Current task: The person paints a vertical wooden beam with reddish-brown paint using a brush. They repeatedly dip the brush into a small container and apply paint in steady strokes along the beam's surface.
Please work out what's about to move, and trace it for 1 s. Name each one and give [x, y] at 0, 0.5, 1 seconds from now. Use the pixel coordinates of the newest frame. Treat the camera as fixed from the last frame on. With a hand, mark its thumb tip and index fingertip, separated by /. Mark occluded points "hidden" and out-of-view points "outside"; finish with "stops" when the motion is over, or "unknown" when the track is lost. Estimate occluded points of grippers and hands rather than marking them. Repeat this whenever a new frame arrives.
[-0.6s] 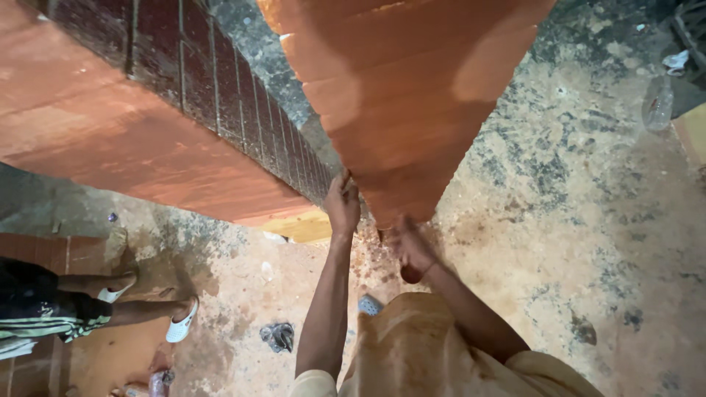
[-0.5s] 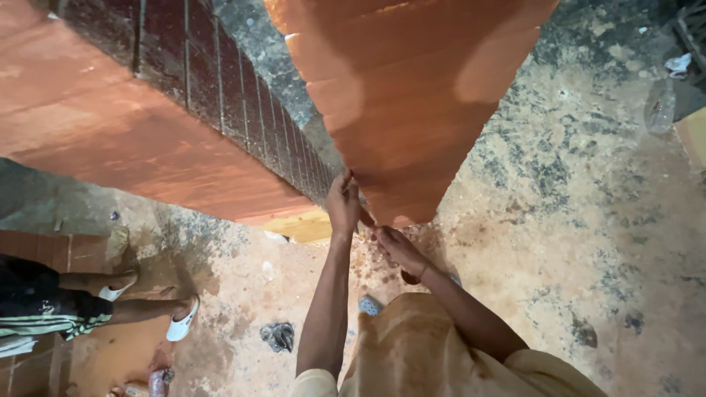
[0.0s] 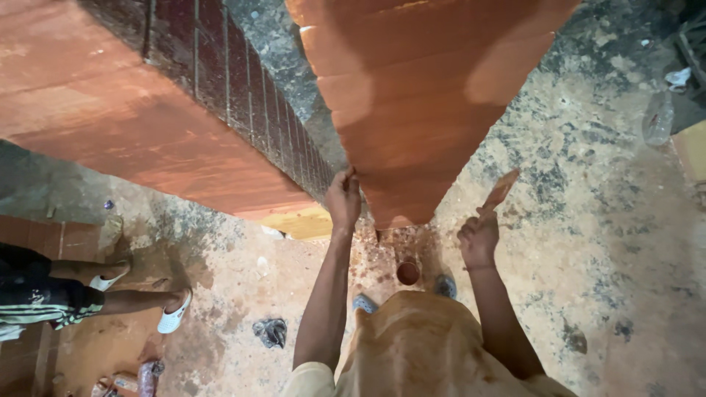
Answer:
paint-covered brush: [499, 192] [384, 204] [483, 175]
right hand: [484, 207]/[474, 205] [398, 224]/[390, 221] [464, 200]/[464, 194]

